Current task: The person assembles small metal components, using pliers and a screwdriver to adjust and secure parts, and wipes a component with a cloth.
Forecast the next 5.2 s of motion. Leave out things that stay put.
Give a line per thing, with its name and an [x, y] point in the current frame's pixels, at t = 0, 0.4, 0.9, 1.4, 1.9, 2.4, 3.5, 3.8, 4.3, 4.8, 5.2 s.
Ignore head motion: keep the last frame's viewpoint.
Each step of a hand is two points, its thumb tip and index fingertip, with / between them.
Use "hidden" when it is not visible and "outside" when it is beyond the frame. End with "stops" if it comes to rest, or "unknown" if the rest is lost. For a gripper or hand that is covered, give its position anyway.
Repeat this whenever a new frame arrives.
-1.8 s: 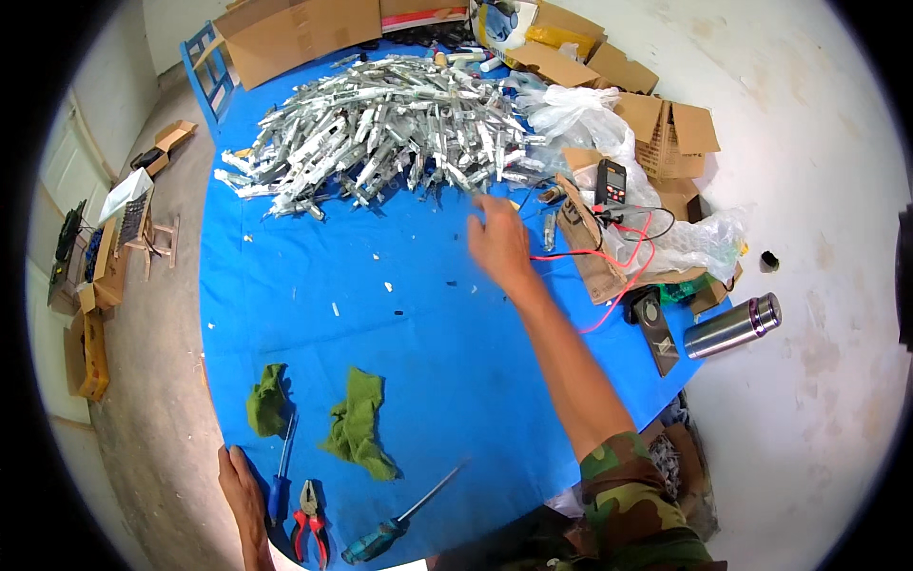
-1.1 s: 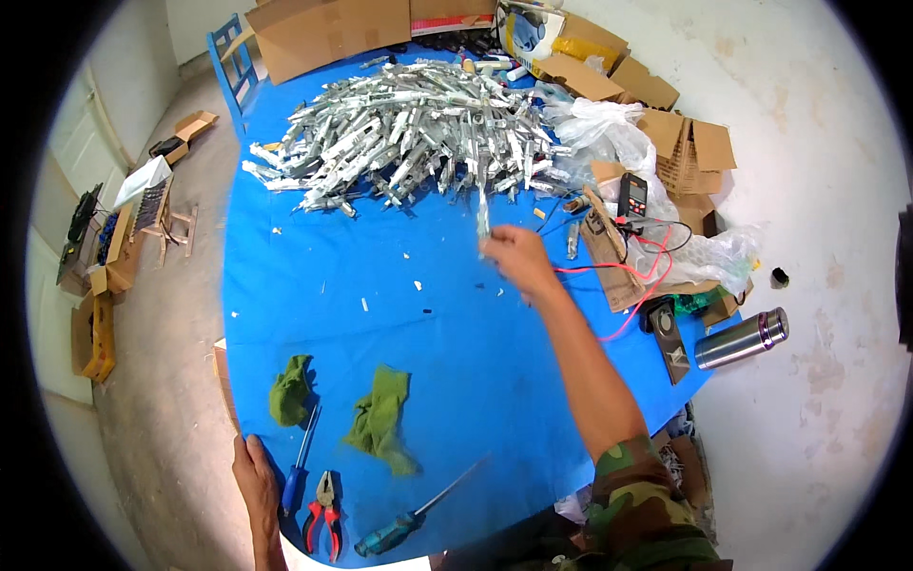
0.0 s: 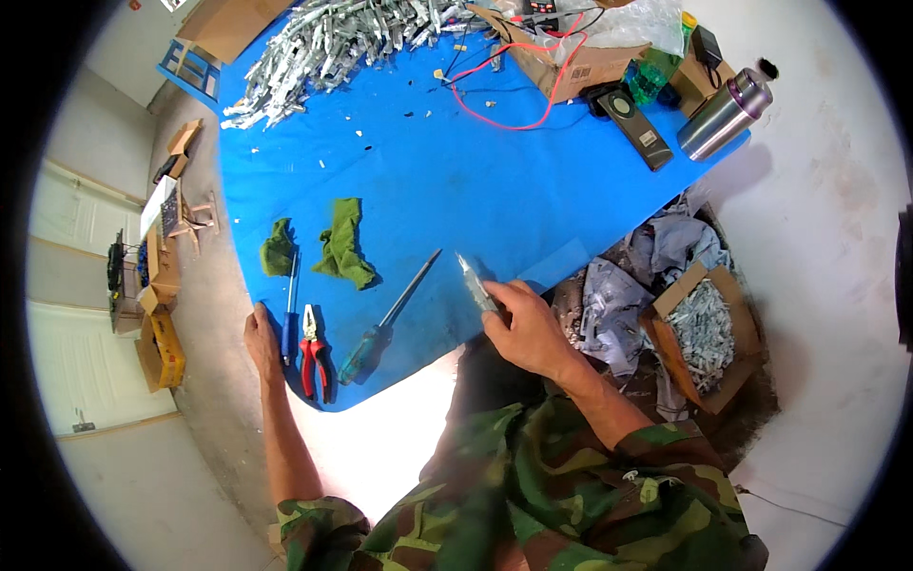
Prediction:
silver metal component: [478, 290] [473, 297] [475, 302] [481, 301] [477, 303] [484, 306] [477, 303] [482, 302] [478, 307] [475, 316] [477, 315]
larger green cloth: [342, 244] [342, 244] [336, 231] [484, 285] [465, 262] [474, 272] [459, 259] [486, 280] [462, 259] [445, 269] [466, 287]
left hand: [258, 304]/[265, 315] [275, 293]/[262, 284] [344, 256]/[338, 242] [489, 320]/[487, 306] [463, 279]/[457, 274] [472, 292]/[469, 292] [448, 266]/[442, 267] [477, 296]/[473, 292] [457, 271]/[450, 271] [444, 290]/[437, 290] [462, 302]/[458, 302]
right hand: [487, 313]/[485, 283] [485, 321]/[487, 299] [487, 335]/[502, 309] [490, 337]/[502, 314] [487, 331]/[498, 316] [488, 333]/[499, 320] [485, 331]/[496, 318] [488, 333]/[499, 318] [485, 333]/[495, 318] [475, 339]/[490, 326] [481, 334]/[495, 327]

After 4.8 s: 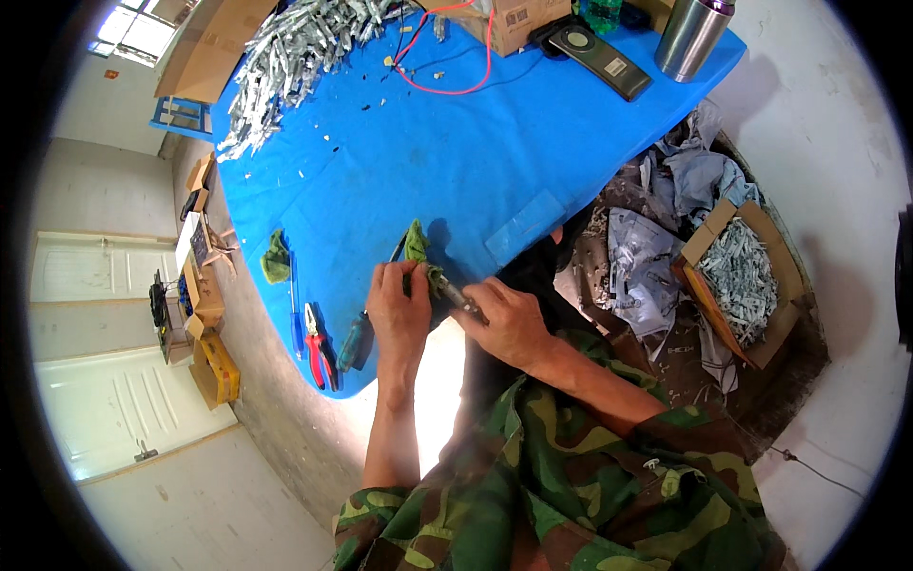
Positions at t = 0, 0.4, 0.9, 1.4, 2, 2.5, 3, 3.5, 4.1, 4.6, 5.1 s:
larger green cloth: [417, 248] [439, 263] [430, 256] [431, 255] [424, 261] [448, 271] [420, 265] [450, 280] [422, 265] [447, 281] [419, 269]
left hand: [421, 269]/[414, 270] [439, 278]/[434, 279] [427, 276]/[424, 275] [429, 268]/[424, 271] [429, 284]/[424, 284] [446, 294]/[441, 294] [423, 287]/[419, 288] [460, 312]/[454, 306] [414, 283]/[410, 286] [457, 312]/[456, 296] [405, 282]/[406, 275]
right hand: [460, 314]/[471, 299] [465, 308]/[477, 299] [468, 309]/[479, 300] [467, 311]/[475, 300] [464, 305]/[461, 320] [469, 308]/[469, 320] [469, 299]/[463, 317] [473, 297]/[466, 314] [469, 301]/[464, 315] [473, 299]/[471, 323] [467, 304]/[466, 318]

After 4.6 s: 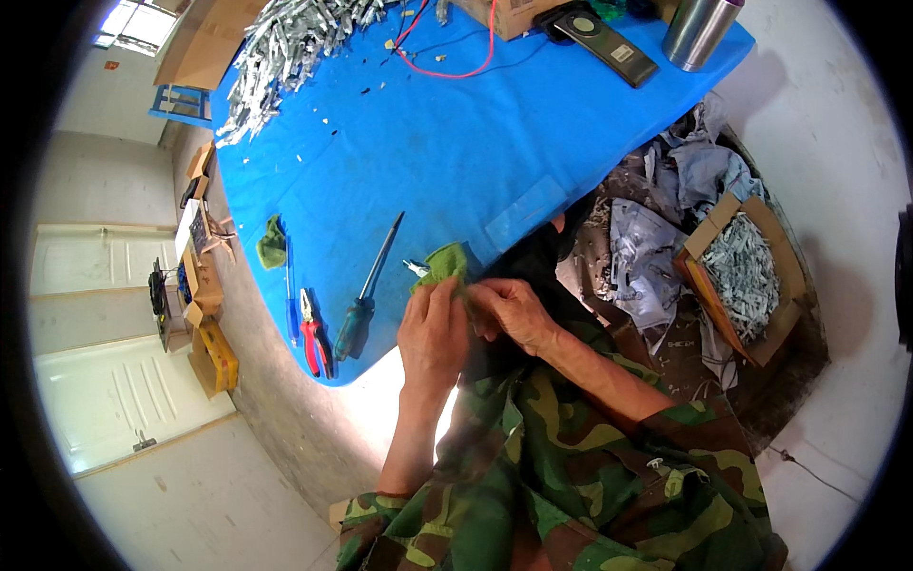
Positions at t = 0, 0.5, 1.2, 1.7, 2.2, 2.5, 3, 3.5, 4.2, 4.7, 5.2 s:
silver metal component: [442, 284] [441, 280] [445, 291] [445, 294] [451, 293] [457, 293] [464, 288] [455, 285] [444, 285] stops
larger green cloth: [445, 267] [416, 255] [434, 269] [436, 275] [423, 260] [430, 269] [425, 269] [420, 272] [439, 274] [437, 281] [419, 269]
left hand: [455, 299]/[453, 283] [402, 268]/[402, 261] [418, 284]/[417, 280] [448, 300]/[445, 295] [418, 270]/[413, 272] [447, 290]/[443, 286] [442, 283]/[437, 283] [428, 285]/[422, 282] [440, 289]/[437, 288] [436, 295]/[435, 290] [422, 277]/[418, 277]
right hand: [471, 286]/[469, 311] [464, 292]/[463, 306] [459, 309]/[462, 295] [464, 317]/[465, 300] [464, 311]/[467, 298] [472, 308]/[470, 285] [471, 303]/[468, 282] [467, 297]/[474, 278] [459, 307]/[469, 292] stops

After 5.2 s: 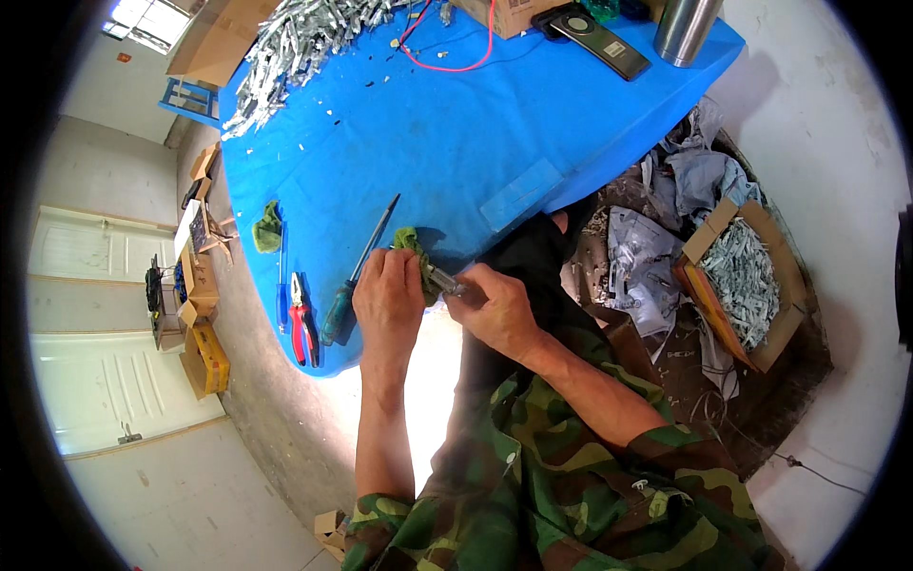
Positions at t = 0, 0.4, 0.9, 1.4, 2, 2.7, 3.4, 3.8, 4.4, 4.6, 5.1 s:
silver metal component: [438, 277] [434, 273] [436, 275] [434, 274] [434, 272] [442, 268] [442, 267] [442, 265] [446, 264] stops
larger green cloth: [412, 251] [436, 262] [413, 252] [435, 264] [401, 260] [433, 251] [429, 249] [419, 242] [436, 252] [424, 239] [431, 248]
left hand: [415, 259]/[411, 260] [438, 282]/[437, 279] [412, 257]/[409, 259] [443, 285]/[440, 281] [392, 256]/[390, 252] [421, 249]/[418, 250] [433, 268]/[434, 262] [410, 248]/[408, 245] [447, 273]/[446, 268] [430, 251]/[428, 250] [435, 268]/[434, 262]
right hand: [447, 297]/[460, 282] [450, 299]/[463, 283] [447, 298]/[459, 285] [452, 303]/[464, 290] [449, 297]/[463, 288] [451, 283]/[464, 285] [458, 282]/[472, 291] [456, 280]/[467, 287] [462, 283]/[467, 270] [463, 278]/[466, 274] [469, 274]/[466, 277]

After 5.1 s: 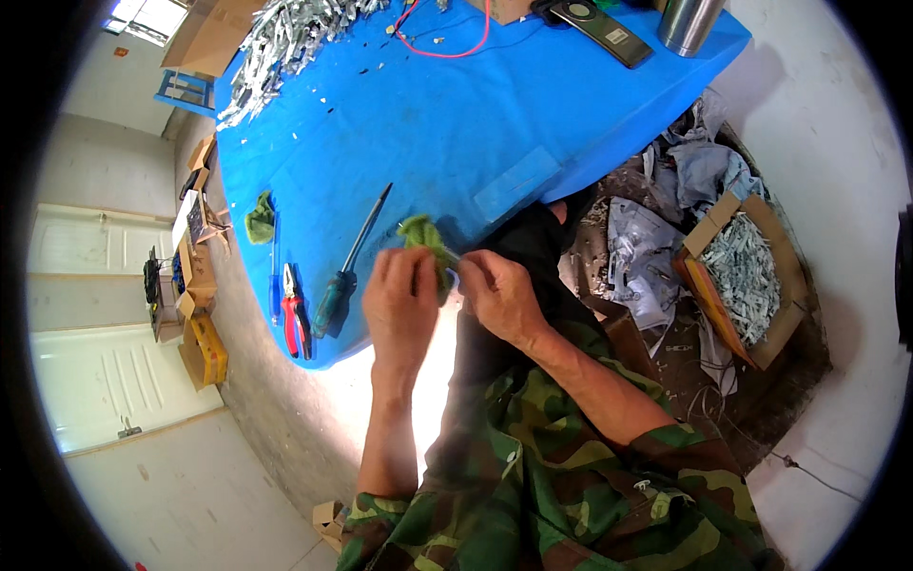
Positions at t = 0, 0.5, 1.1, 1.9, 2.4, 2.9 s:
larger green cloth: [422, 240] [411, 231] [436, 241] [446, 240] [416, 235] [420, 231]
left hand: [426, 260]/[426, 254] [412, 239]/[409, 238] [444, 262]/[443, 256] [449, 262]/[448, 255] [413, 239]/[413, 235] [421, 237]/[419, 232]
right hand: [462, 266]/[459, 269] [461, 267]/[460, 277] [468, 257]/[471, 289] [477, 247]/[468, 283] stops

